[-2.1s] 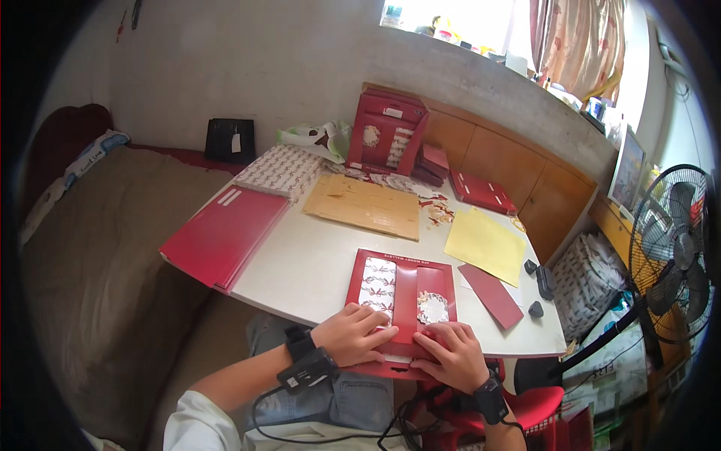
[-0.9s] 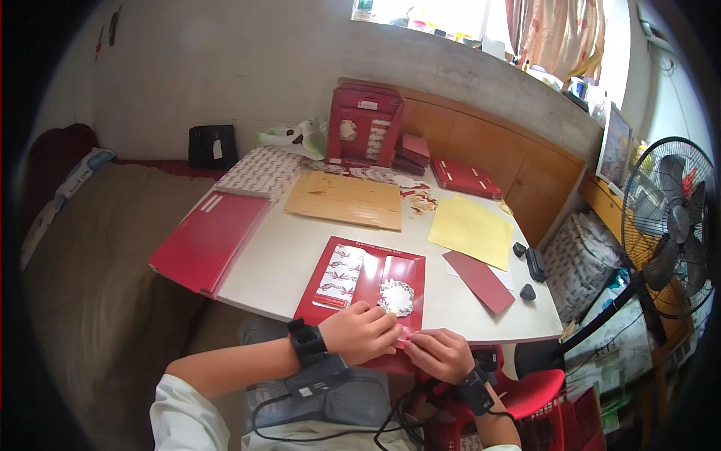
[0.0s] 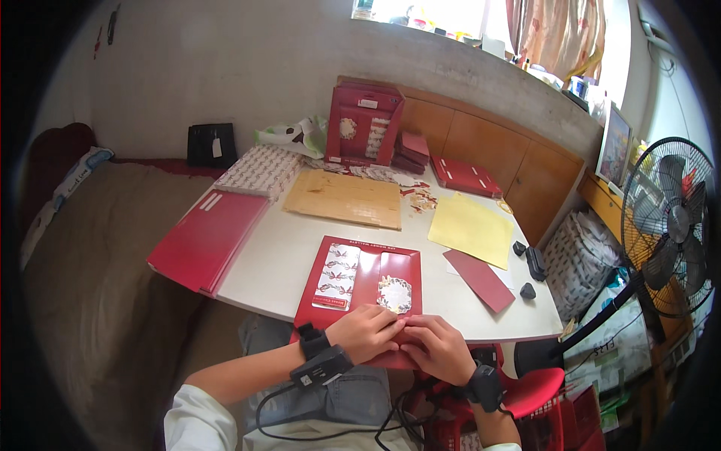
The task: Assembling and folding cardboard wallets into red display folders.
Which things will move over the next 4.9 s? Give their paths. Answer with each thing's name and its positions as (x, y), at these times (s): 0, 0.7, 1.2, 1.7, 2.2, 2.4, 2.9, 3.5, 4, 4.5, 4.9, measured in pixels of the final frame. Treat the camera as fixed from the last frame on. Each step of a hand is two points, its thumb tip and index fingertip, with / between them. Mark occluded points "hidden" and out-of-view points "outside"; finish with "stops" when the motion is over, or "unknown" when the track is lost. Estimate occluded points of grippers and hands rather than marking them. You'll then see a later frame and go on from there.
left hand: (393, 347)/(403, 322) (390, 343)/(397, 329) (394, 351)/(393, 342) (393, 349)/(391, 341) (393, 349)/(394, 338) (393, 351)/(394, 341) (399, 359)/(404, 340) (401, 348)/(405, 332) (401, 344)/(404, 334) (392, 345)/(396, 328) (388, 345)/(393, 330)
right hand: (406, 346)/(408, 331) (412, 350)/(407, 336) (411, 351)/(414, 348) (407, 349)/(408, 332) (408, 349)/(405, 326) (414, 347)/(407, 328) (419, 354)/(422, 353) (417, 349)/(420, 349) (415, 350)/(418, 335) (418, 346)/(418, 336) (408, 347)/(407, 337)

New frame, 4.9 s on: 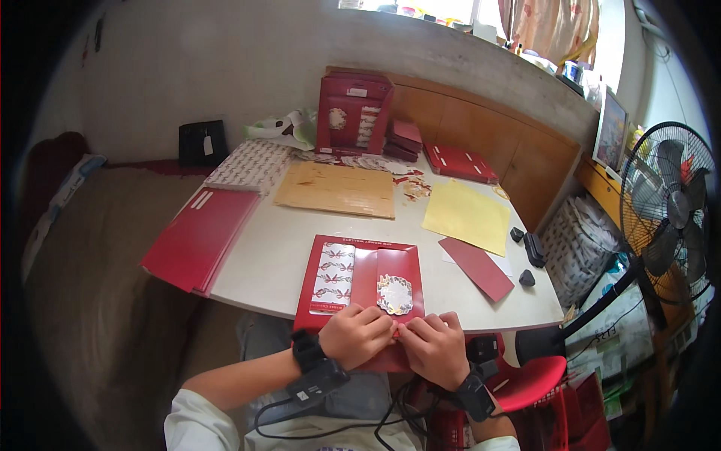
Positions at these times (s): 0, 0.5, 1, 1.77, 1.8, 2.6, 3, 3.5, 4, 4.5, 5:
red cardboard money wallet package: (363, 299) (371, 302) (382, 297) (393, 302) (393, 302) (402, 305) (404, 304) (408, 304) (409, 303) (410, 302) (398, 300)
left hand: (385, 339)/(390, 323) (380, 338)/(389, 323) (373, 334)/(382, 314) (370, 337)/(378, 316) (372, 337)/(379, 317) (360, 337)/(370, 323) (353, 335)/(357, 319) (347, 339)/(355, 323) (349, 336)/(356, 322) (360, 329)/(363, 315) (403, 326)/(392, 320)
right hand: (406, 340)/(404, 330) (400, 338)/(402, 332) (403, 334)/(406, 328) (393, 338)/(394, 332) (393, 338)/(393, 333) (386, 338)/(384, 331) (388, 338)/(391, 336) (376, 337)/(378, 332) (382, 336)/(383, 330) (430, 328)/(423, 313) (416, 327)/(412, 315)

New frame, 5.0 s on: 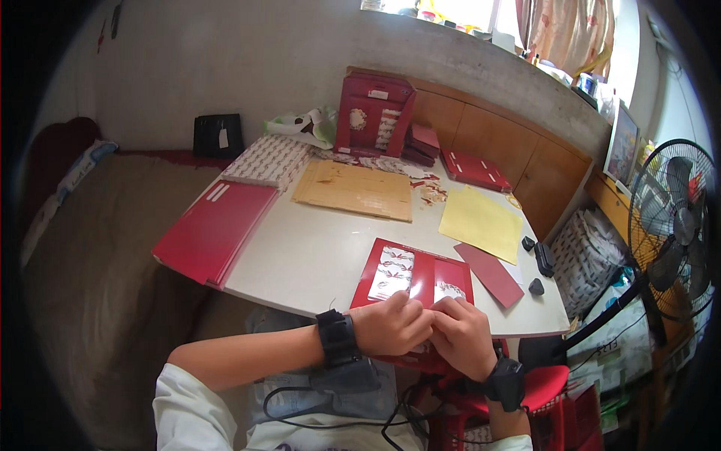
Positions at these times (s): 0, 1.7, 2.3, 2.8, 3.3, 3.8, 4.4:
red cardboard money wallet package: (415, 301) (412, 316) (409, 311) (410, 296) (404, 297) (376, 296) (378, 296)
left hand: (418, 327)/(409, 321) (409, 346)/(410, 340) (404, 349)/(404, 338) (397, 335)/(404, 325) (343, 323)/(354, 311) (303, 332)/(304, 329) (312, 330)/(308, 332)
right hand: (430, 328)/(428, 316) (428, 343)/(419, 319) (423, 337)/(415, 314) (424, 342)/(423, 327) (429, 343)/(423, 335) (447, 344)/(437, 332) (448, 341)/(445, 331)

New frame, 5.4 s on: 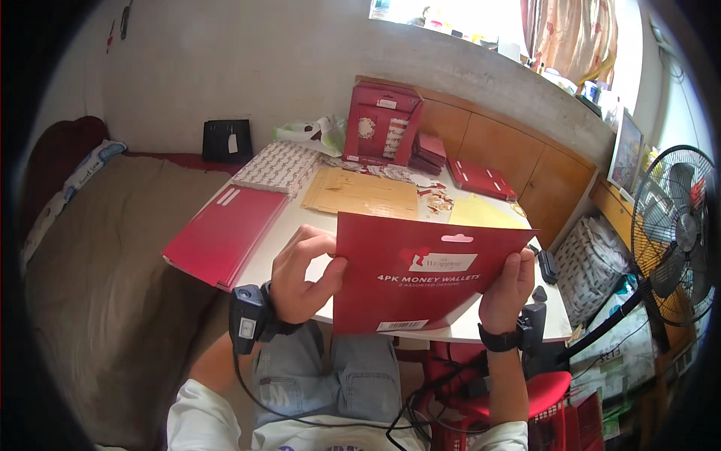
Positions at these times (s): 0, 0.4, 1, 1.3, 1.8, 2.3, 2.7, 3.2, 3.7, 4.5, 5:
red cardboard money wallet package: (419, 272) (421, 279) (424, 240) (391, 288) (427, 264) (430, 256) (431, 261) (432, 264) stops
left hand: (342, 262)/(338, 245) (356, 277)/(343, 257) (448, 354)/(467, 351) (450, 350)/(475, 341) (356, 245)/(345, 206) (360, 250)/(351, 225) (374, 236)/(360, 224) (390, 258)/(380, 237) (393, 269)/(389, 256) (413, 279)/(419, 265) (418, 276)/(428, 261)
right hand: (513, 254)/(505, 254) (508, 248)/(504, 240) (407, 375)/(439, 298) (461, 328)/(497, 278) (502, 290)/(518, 266) (505, 272)/(519, 255) (510, 253)/(522, 250) (485, 272)/(502, 251) (465, 279)/(479, 255) (464, 288)/(464, 269) (441, 282)/(458, 267)

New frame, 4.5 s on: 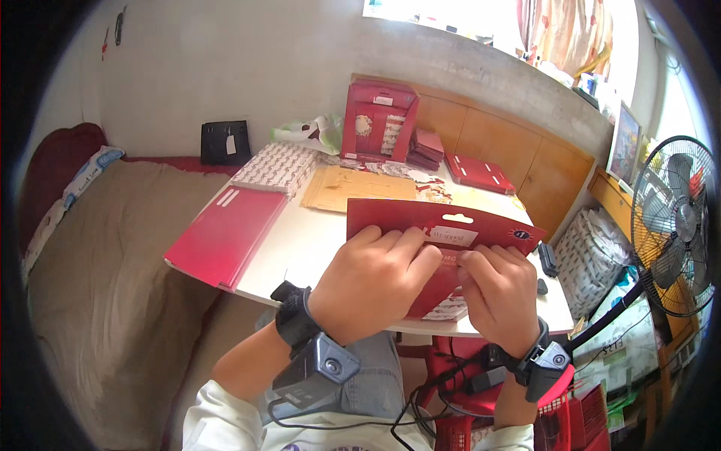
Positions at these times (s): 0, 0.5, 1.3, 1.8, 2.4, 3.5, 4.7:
red cardboard money wallet package: (434, 263) (433, 263) (430, 251) (423, 250) (452, 261) (438, 255) (412, 236)
left hand: (411, 274)/(418, 259) (417, 270)/(426, 256) (411, 266)/(421, 242) (368, 254)/(348, 216) (403, 295)/(383, 258) (395, 265)/(393, 246) (344, 226)/(349, 212)
right hand: (463, 281)/(463, 262) (440, 277)/(456, 261) (447, 255)/(455, 246) (434, 259)/(432, 236) (412, 283)/(414, 265) (410, 260)/(405, 241) (474, 241)/(483, 232)

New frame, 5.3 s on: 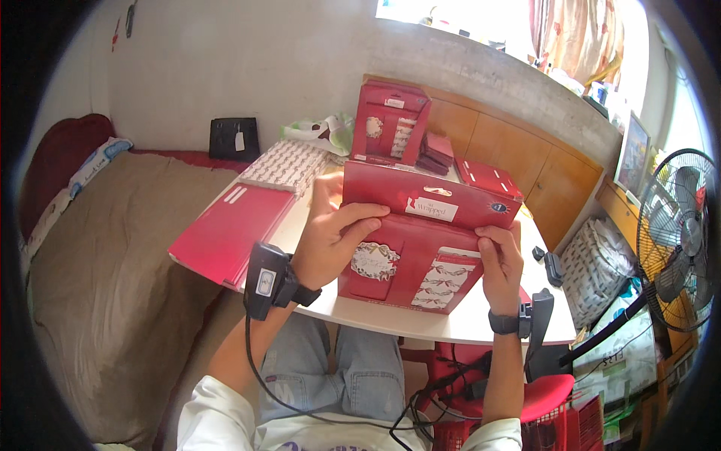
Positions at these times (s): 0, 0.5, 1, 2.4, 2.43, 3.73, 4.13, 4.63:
red cardboard money wallet package: (419, 240) (416, 239) (420, 237) (413, 238) (416, 234) (432, 54) (412, 63) (401, 77)
left hand: (374, 227)/(381, 210) (412, 235)/(420, 216) (412, 225)/(420, 216) (375, 237)/(373, 194) (374, 233)/(372, 190) (394, 152)/(391, 121) (390, 159)/(387, 130) (398, 161)/(385, 139)
right hand: (480, 241)/(479, 232) (465, 252)/(469, 234) (470, 244)/(470, 233) (468, 217)/(464, 216) (470, 214)/(466, 212) (469, 51)/(470, 48) (445, 58)/(444, 54) (430, 67)/(427, 65)

